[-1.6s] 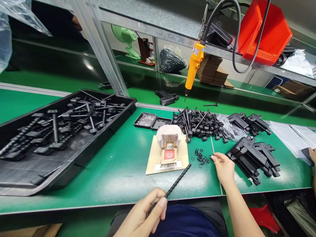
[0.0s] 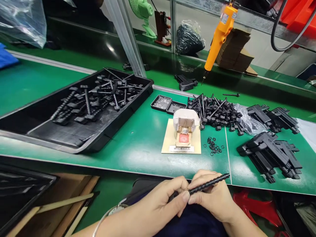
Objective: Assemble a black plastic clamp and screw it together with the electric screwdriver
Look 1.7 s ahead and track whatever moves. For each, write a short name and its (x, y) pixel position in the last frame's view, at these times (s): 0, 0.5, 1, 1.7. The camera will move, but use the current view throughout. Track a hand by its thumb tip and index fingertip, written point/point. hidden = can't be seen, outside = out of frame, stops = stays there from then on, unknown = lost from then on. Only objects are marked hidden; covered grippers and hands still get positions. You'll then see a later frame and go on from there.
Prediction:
black threaded rod with knob: (201, 188) (216, 205) (197, 206) (195, 194)
left hand: (190, 190)/(180, 208) (189, 183)/(190, 174) (185, 183)/(193, 178) (187, 184)/(199, 172)
right hand: (189, 201)/(190, 189) (189, 189)/(186, 182) (189, 190)/(190, 180) (196, 181)/(190, 178)

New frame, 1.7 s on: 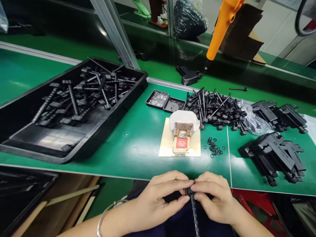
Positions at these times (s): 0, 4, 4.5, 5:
black threaded rod with knob: (194, 211) hidden hidden outside
black plastic clamp body: hidden outside (175, 236) outside

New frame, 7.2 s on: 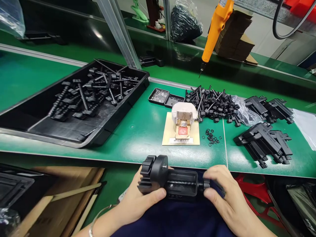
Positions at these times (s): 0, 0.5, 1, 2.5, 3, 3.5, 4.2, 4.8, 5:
black threaded rod with knob: (185, 184) (181, 184) (180, 186) (175, 171) hidden hidden hidden hidden hidden
black plastic clamp body: (169, 180) (168, 182) (168, 183) (150, 175) (186, 121) (187, 118) (193, 119) (193, 117) (190, 117)
left hand: (164, 189)/(164, 169) (166, 187)/(163, 168) (165, 192)/(163, 172) (121, 187)/(148, 160) (171, 141)/(167, 107) (189, 131)/(191, 104) (189, 131)/(190, 120) (190, 132)/(190, 117) (188, 133)/(188, 116)
right hand: (204, 192)/(203, 181) (203, 188)/(199, 183) (198, 192)/(197, 193) unknown

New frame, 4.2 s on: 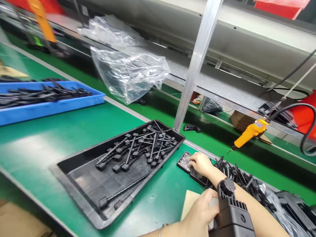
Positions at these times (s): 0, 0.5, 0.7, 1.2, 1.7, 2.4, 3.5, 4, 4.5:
black plastic clamp body: (233, 216) (235, 215) (234, 216) (233, 199) (232, 215) (235, 236) (236, 231) (237, 220) (237, 211)
small metal washer: hidden hidden hidden hidden hidden (245, 214) (241, 222) (244, 220) (246, 218)
left hand: outside/(229, 217) outside/(230, 213) outside/(231, 213) (224, 210)/(220, 198) outside/(229, 210) outside/(236, 216) outside/(236, 214) unknown
right hand: (190, 162)/(191, 162) (185, 162)/(187, 161) (184, 163)/(187, 161) (180, 162)/(183, 164) (183, 155)/(187, 159) (252, 218)/(245, 224) (204, 170)/(206, 170) (199, 179)/(200, 182) (236, 176)/(237, 180)

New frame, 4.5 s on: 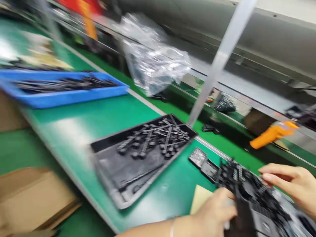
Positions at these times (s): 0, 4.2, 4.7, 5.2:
black plastic clamp body: (256, 216) outside outside outside
orange electric screwdriver: (272, 135) hidden hidden outside
small metal washer: (266, 226) (260, 225) (261, 225) (259, 223)
left hand: outside/(249, 225) outside/(257, 224) outside/(256, 226) outside/(257, 227)

